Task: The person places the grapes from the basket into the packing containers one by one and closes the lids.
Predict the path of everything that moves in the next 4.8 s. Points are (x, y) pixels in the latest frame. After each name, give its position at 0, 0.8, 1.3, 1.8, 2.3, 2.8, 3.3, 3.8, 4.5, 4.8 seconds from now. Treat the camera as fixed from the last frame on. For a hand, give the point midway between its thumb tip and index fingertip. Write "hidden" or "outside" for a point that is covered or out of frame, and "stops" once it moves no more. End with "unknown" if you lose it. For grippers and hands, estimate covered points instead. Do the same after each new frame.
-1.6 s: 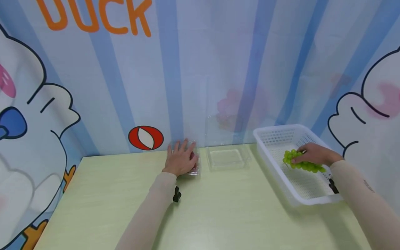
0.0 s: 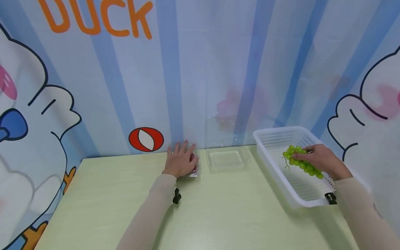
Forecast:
bunch of green grapes: (302, 160) (296, 160) (291, 158) (284, 157) (277, 157) (270, 156) (265, 156) (259, 156) (253, 157) (251, 157)
right hand: (290, 151) (285, 150) (280, 149) (273, 149) (266, 148) (259, 149) (254, 149) (250, 149) (245, 150) (243, 150)

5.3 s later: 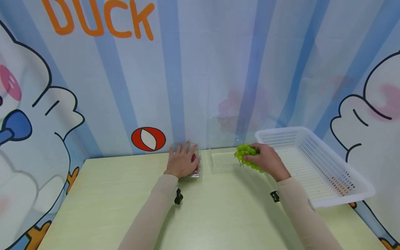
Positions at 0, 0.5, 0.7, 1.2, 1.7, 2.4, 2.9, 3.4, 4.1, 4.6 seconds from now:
bunch of green grapes: (249, 157) (247, 157) (245, 157) (240, 155) (237, 154) (232, 152) (229, 153) (227, 153) stops
right hand: (241, 150) (239, 150) (238, 150) (234, 148) (232, 147) (227, 146) (225, 148) (222, 148) stops

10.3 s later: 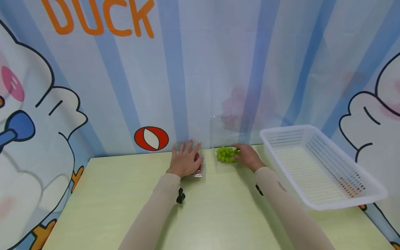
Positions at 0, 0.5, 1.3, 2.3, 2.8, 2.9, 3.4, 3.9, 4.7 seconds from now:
left hand: (201, 148) (201, 148) (207, 143) (210, 132) (210, 129) (211, 129) (212, 131) stops
right hand: (229, 150) (235, 149) (250, 150) stops

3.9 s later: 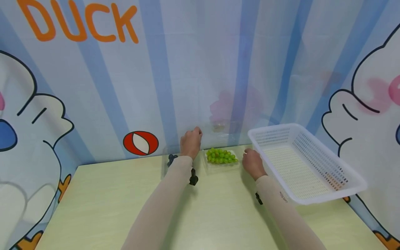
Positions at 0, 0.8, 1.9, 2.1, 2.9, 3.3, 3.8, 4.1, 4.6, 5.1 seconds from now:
left hand: (202, 134) (202, 135) (202, 138) (202, 139) (204, 145) (204, 148) (205, 150) (205, 152) stops

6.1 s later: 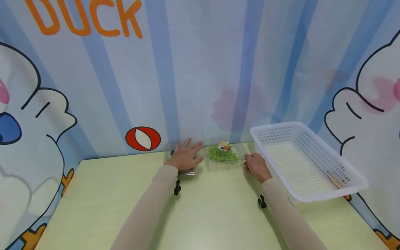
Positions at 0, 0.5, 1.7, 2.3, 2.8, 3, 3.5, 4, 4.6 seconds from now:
right hand: (242, 155) (241, 155) (241, 155) (241, 155) (237, 156) (236, 156) (233, 156) (226, 157) (214, 159)

